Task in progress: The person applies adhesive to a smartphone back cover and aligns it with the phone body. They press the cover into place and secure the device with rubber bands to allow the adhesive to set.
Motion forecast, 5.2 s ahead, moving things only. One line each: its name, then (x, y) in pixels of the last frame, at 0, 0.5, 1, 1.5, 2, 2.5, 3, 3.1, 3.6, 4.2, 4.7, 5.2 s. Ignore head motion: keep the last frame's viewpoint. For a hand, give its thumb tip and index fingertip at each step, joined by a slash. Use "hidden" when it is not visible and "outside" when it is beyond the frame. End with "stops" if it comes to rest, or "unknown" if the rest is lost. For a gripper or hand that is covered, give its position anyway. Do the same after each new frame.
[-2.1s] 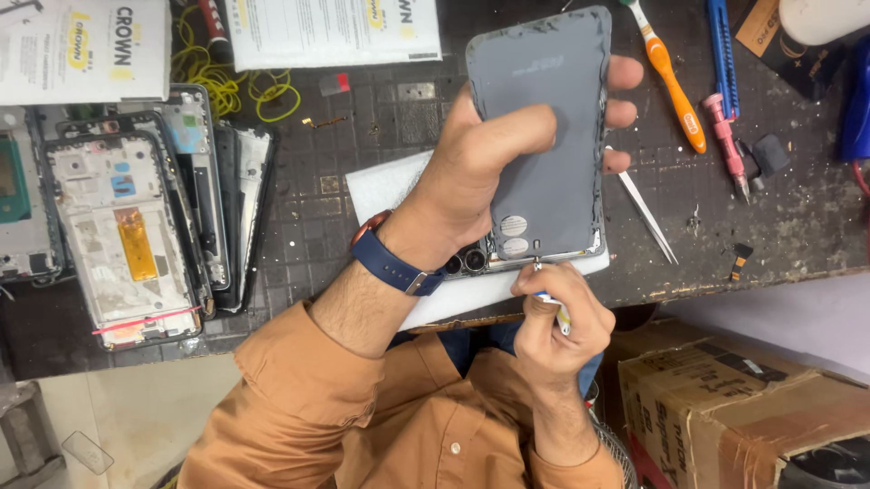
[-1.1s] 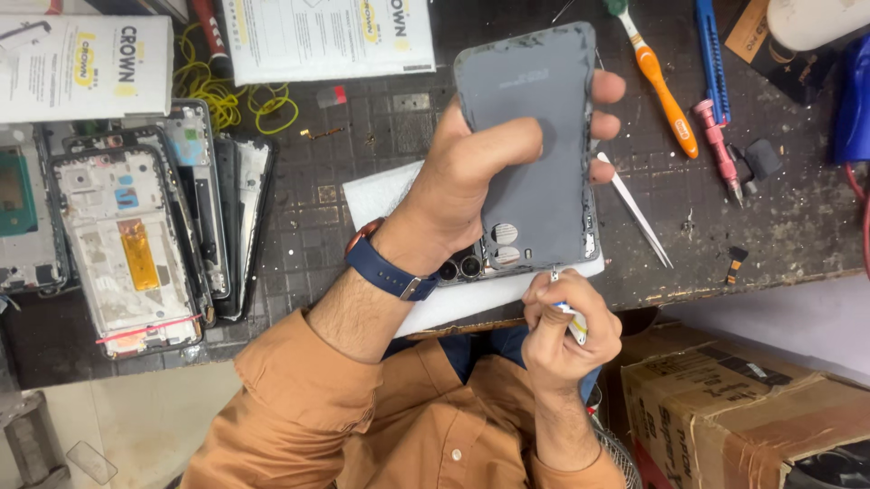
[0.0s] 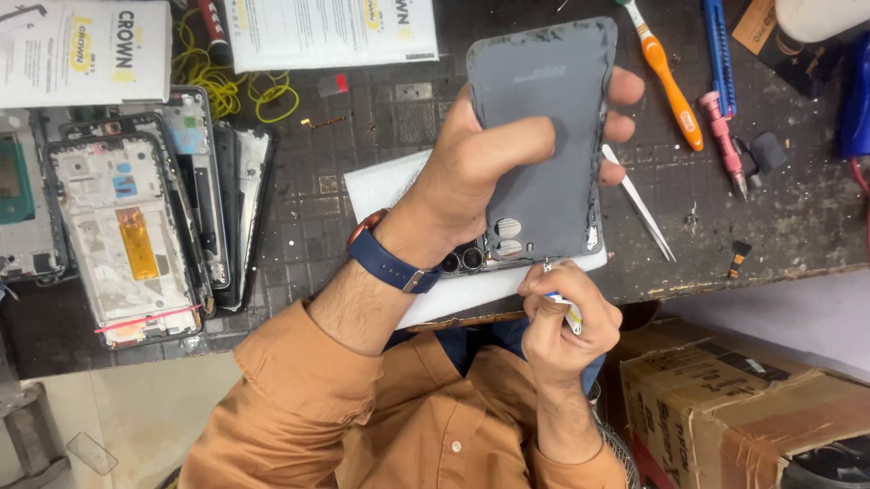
phone back cover, gold outside and grey inside: (541, 140) (534, 146) (535, 144) (548, 154) (523, 141) (544, 157) (596, 225) (599, 232) (608, 234) (602, 230) (592, 224) (582, 218)
blue and white glue tube: (565, 310) (567, 314) (586, 309) (592, 309) (595, 316) (568, 323) (562, 320) (560, 322) (566, 320) stops
left hand: (543, 137)/(600, 81) (537, 145)/(600, 83) (533, 148)/(594, 84) (541, 165)/(606, 99) (451, 63)/(575, 75) (462, 128)/(578, 96) (538, 207)/(651, 212) (546, 220)/(659, 222) (553, 227)/(663, 234) (545, 222)/(659, 231) unknown
right hand: (546, 278)/(535, 278) (548, 280)/(538, 277) (565, 284)/(558, 281) (575, 284)/(568, 280) (578, 292)/(570, 285) (542, 300)/(539, 296) (538, 297)/(528, 295) (536, 291)/(529, 293) (544, 288)/(537, 293) stops

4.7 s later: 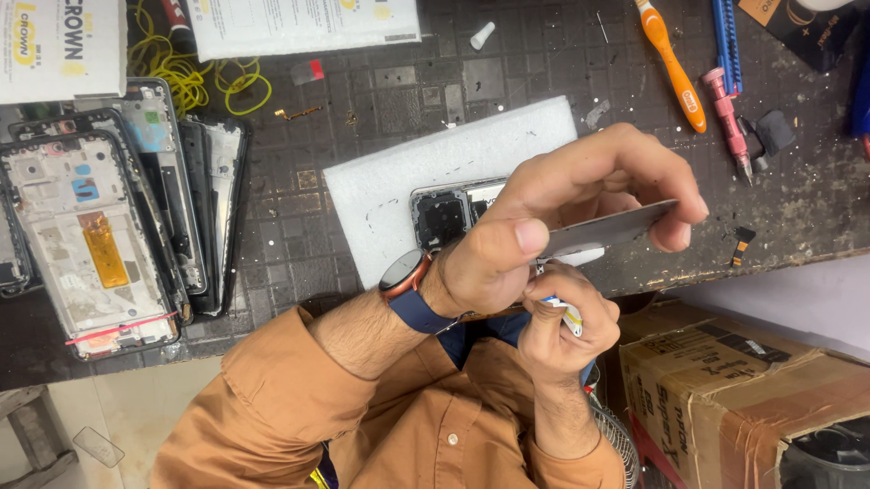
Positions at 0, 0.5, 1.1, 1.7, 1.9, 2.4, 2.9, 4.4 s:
phone back cover, gold outside and grey inside: (596, 227) (584, 220) (568, 208) (555, 198) (552, 196) (543, 188) (538, 184) (510, 152)
blue and white glue tube: (565, 312) (565, 311) (566, 309) (568, 308) (569, 307) (571, 307) (575, 308) (590, 310)
right hand: (541, 277)/(533, 284) (538, 280)/(533, 280) (542, 285)/(532, 278) (548, 285)/(537, 278) (548, 283)/(537, 276) (550, 286)/(538, 276) (550, 279)/(544, 278) (571, 288)/(563, 277)

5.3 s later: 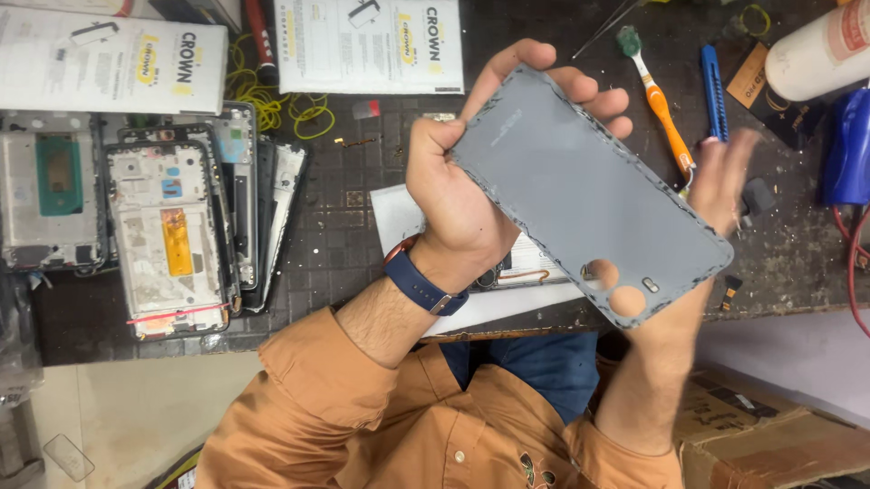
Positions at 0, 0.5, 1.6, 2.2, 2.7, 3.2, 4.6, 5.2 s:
phone back cover, gold outside and grey inside: (587, 194) (651, 255) (529, 252) (524, 252) (517, 253) (515, 265) (519, 244) (527, 243)
left hand: (457, 120)/(540, 86) (488, 116)/(613, 115) (365, 69)/(470, 68) (376, 66)/(487, 70) (387, 71)/(490, 78) (520, 194)/(510, 173) (474, 291)/(468, 249) (496, 279)/(500, 214)
right hand: (588, 238)/(712, 158) (560, 300)/(699, 199) (519, 308)/(526, 214) (520, 302)/(518, 215) (504, 303)/(495, 222) (505, 296)/(497, 222) (485, 294)/(494, 220) (500, 283)/(562, 207)

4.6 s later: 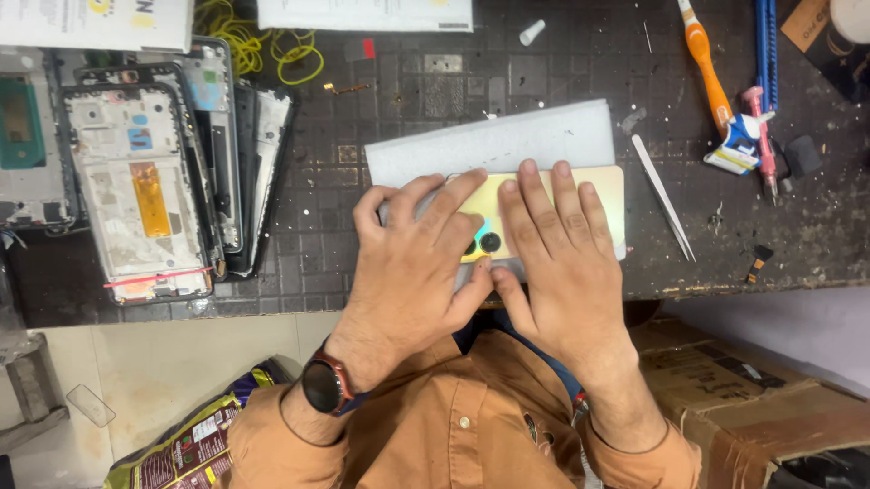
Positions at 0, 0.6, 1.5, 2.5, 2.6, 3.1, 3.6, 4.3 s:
phone back cover, gold outside and grey inside: (537, 213) (546, 213) (545, 218) (555, 257) (546, 258) (542, 258) hidden hidden
smartphone body with black screen: (537, 216) (537, 216) (549, 224) (560, 252) (551, 251) (545, 257) (547, 266) (531, 284)
left hand: (484, 263)/(480, 217) (509, 251)/(518, 179) (524, 256)/(536, 167) (513, 261)/(514, 233) (506, 258)/(508, 237) (499, 268)/(503, 251) (491, 281)/(498, 255) (518, 272)/(547, 197)
right hand: (496, 266)/(511, 186) (514, 255)/(589, 174) (548, 242)/(577, 165) (593, 247)/(598, 228) (582, 247)/(583, 229) (576, 254)/(579, 239) (589, 261)/(584, 260) (525, 323)/(520, 333)

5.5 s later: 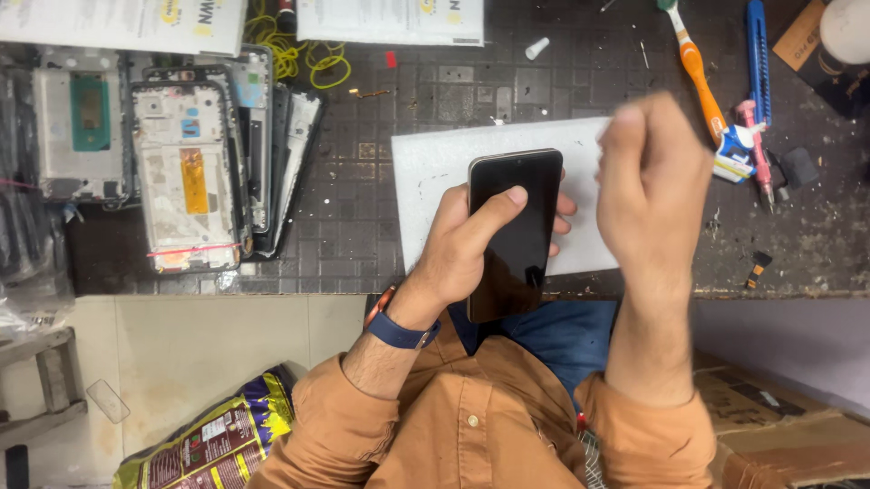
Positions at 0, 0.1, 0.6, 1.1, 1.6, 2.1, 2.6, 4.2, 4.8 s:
smartphone body with black screen: (514, 234) (515, 233) (507, 217) (486, 203) (496, 213) (510, 218) (502, 213) (511, 225) (512, 214)
yellow rubber band: hidden hidden hidden hidden hidden hidden (518, 123) hidden (500, 308)
left hand: (519, 187)/(555, 178) (518, 188)/(557, 176) (508, 175)/(557, 169) (481, 157)/(529, 153) (491, 164)/(496, 100) (506, 173)/(532, 134) (496, 170)/(520, 124) (515, 181)/(557, 183) (483, 142)/(552, 172)
right hand: (626, 104)/(611, 144) (583, 72)/(583, 91) (369, 61)/(353, 41) (334, 36)/(339, 33) (522, 61)/(525, 71) (533, 116)/(523, 130) (529, 120)/(521, 132) (648, 410)/(640, 322) (457, 437)/(451, 404)

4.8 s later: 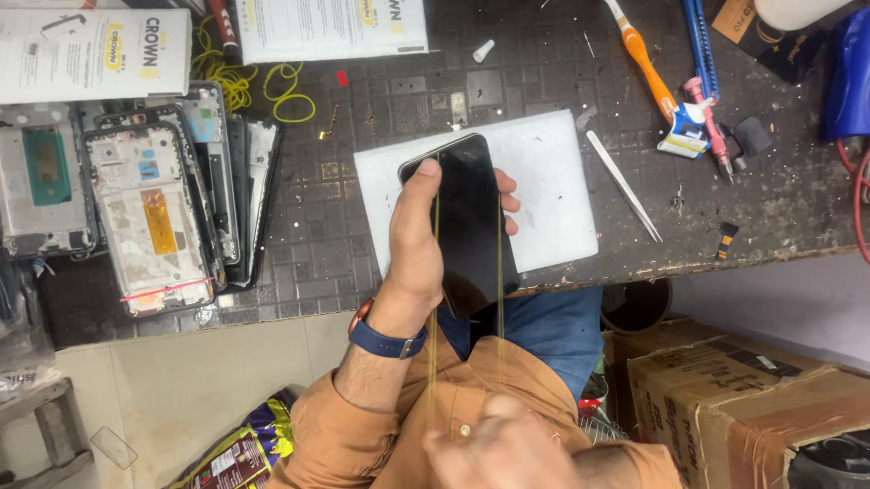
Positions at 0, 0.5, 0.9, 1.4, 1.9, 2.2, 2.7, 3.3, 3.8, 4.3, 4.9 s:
phone back cover, gold outside and grey inside: hidden hidden hidden hidden hidden hidden (461, 219) (467, 210) (452, 210) (434, 220) (454, 210)
smartphone body with black screen: (465, 224) (458, 216) (460, 220) (450, 221) (446, 227) (453, 221) (462, 213) (468, 201) (452, 207) (434, 220) (455, 204)
yellow rubber band: (468, 319) (447, 307) (449, 306) (436, 310) (456, 303) (477, 326) (481, 314) (488, 303) (469, 289) (449, 274) (494, 253)
left hand: (423, 157)/(498, 176) (402, 154)/(472, 139) (400, 158)/(472, 139) (390, 161)/(463, 140) (372, 181)/(433, 142) (380, 177)/(421, 145) (399, 181)/(418, 154) (421, 178)/(402, 152) (411, 166)/(383, 184) (394, 211)/(333, 153) (418, 196)/(366, 151)
right hand: (446, 455)/(435, 422) (449, 466)/(463, 462) (524, 456)/(517, 441) (529, 469)/(526, 447) (470, 451)/(470, 436) (487, 451)/(486, 439) (464, 449)/(479, 435) (451, 451)/(479, 419) (450, 394)/(459, 382) (434, 357)/(445, 346) (476, 307)/(485, 306)

